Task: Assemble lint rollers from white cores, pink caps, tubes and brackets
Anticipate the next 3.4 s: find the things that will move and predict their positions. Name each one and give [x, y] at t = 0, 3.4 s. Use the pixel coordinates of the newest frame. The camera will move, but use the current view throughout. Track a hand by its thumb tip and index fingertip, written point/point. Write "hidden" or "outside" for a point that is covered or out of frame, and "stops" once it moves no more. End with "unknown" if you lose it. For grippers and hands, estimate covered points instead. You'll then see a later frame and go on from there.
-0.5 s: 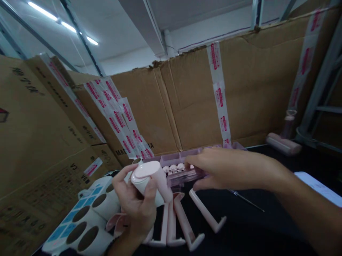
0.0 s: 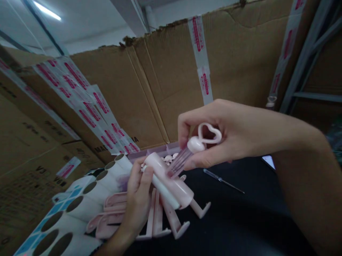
white roller core: [163, 189] [186, 182]
pink bracket with purple handle: [171, 178] [190, 177]
right hand: [184, 165]/[190, 157] [189, 172]/[193, 168]

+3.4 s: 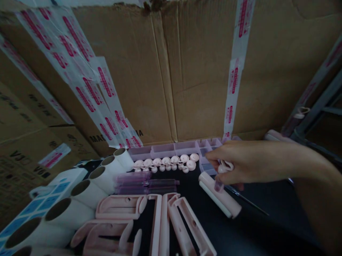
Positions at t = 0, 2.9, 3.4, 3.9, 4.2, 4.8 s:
white roller core: [215, 199] [215, 197] [214, 207] [163, 161] [140, 187] [140, 228]
pink bracket with purple handle: [220, 193] [220, 192] [221, 197] [181, 157] [160, 184] [162, 215]
right hand: [219, 187]/[222, 181] [219, 185]/[221, 177] [229, 185]/[234, 177] [244, 163]/[240, 151] [217, 199]/[212, 178] outside/[156, 211]

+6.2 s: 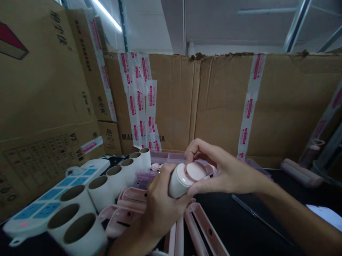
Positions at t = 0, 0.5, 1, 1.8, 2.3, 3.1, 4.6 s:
white roller core: [176, 183] [173, 177] [174, 176] [169, 172] [176, 178] [177, 177] [163, 168]
pink bracket with purple handle: [197, 173] [189, 179] [190, 183] [233, 200] [255, 224] [251, 225] [251, 225]
left hand: [194, 181]/[184, 171] [181, 174]/[180, 153] [179, 171]/[178, 155] [173, 164]/[166, 152] [180, 168]/[175, 154] [182, 169]/[174, 159] [162, 158]/[153, 153]
right hand: [189, 197]/[191, 167] [177, 163]/[181, 160] [177, 163]/[185, 161] [212, 170]/[222, 175] [235, 188]/[243, 195] [199, 175]/[201, 173] [176, 168]/[177, 164]

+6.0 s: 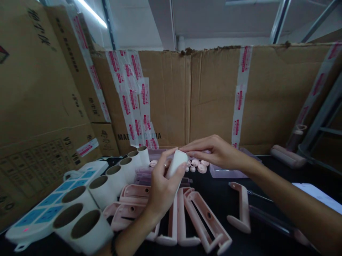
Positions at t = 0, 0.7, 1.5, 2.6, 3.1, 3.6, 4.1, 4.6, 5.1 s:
white roller core: [176, 166] [188, 173] [169, 164] [168, 165] [168, 165] [167, 165] [165, 171] [165, 170] [167, 167]
round pink end cap: hidden [198, 163] [197, 159] [200, 177] [199, 174] stops
round pink end cap: hidden hidden hidden hidden hidden [170, 182] [172, 178] [172, 177] [173, 171]
left hand: [186, 163]/[179, 152] [197, 174]/[194, 164] [173, 154]/[165, 151] [172, 155]/[164, 150] [171, 155]/[165, 150] [165, 154]/[167, 154] [161, 159]/[166, 163] [162, 158]/[165, 165] [161, 153]/[165, 160]
right hand: [189, 157]/[178, 154] [204, 168]/[188, 158] [196, 156]/[198, 156] [204, 183]/[204, 179] [202, 179]/[203, 177] [192, 167]/[194, 172] [173, 189]/[173, 175] [173, 182]/[173, 176] [174, 178]/[175, 171]

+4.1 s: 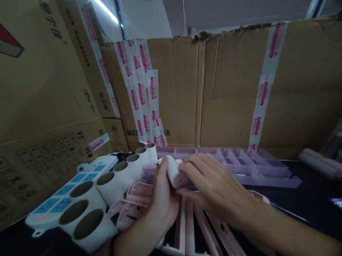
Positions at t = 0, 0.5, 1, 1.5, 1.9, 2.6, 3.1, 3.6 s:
round pink end cap: [181, 180] [181, 179] [182, 173] [181, 173] [182, 173] [183, 183] [208, 163] hidden
left hand: [169, 158]/[174, 163] [169, 157]/[173, 165] [169, 151]/[173, 159] [167, 154]/[172, 161] [170, 153]/[172, 161] [169, 152]/[171, 162] [166, 153]/[166, 157] [167, 153]/[168, 157]
right hand: [182, 192]/[182, 178] [182, 185]/[182, 179] [183, 180]/[184, 174] [182, 180]/[182, 170] [183, 181]/[182, 170] [186, 190]/[197, 192] [209, 164]/[213, 166] [211, 175]/[209, 177]

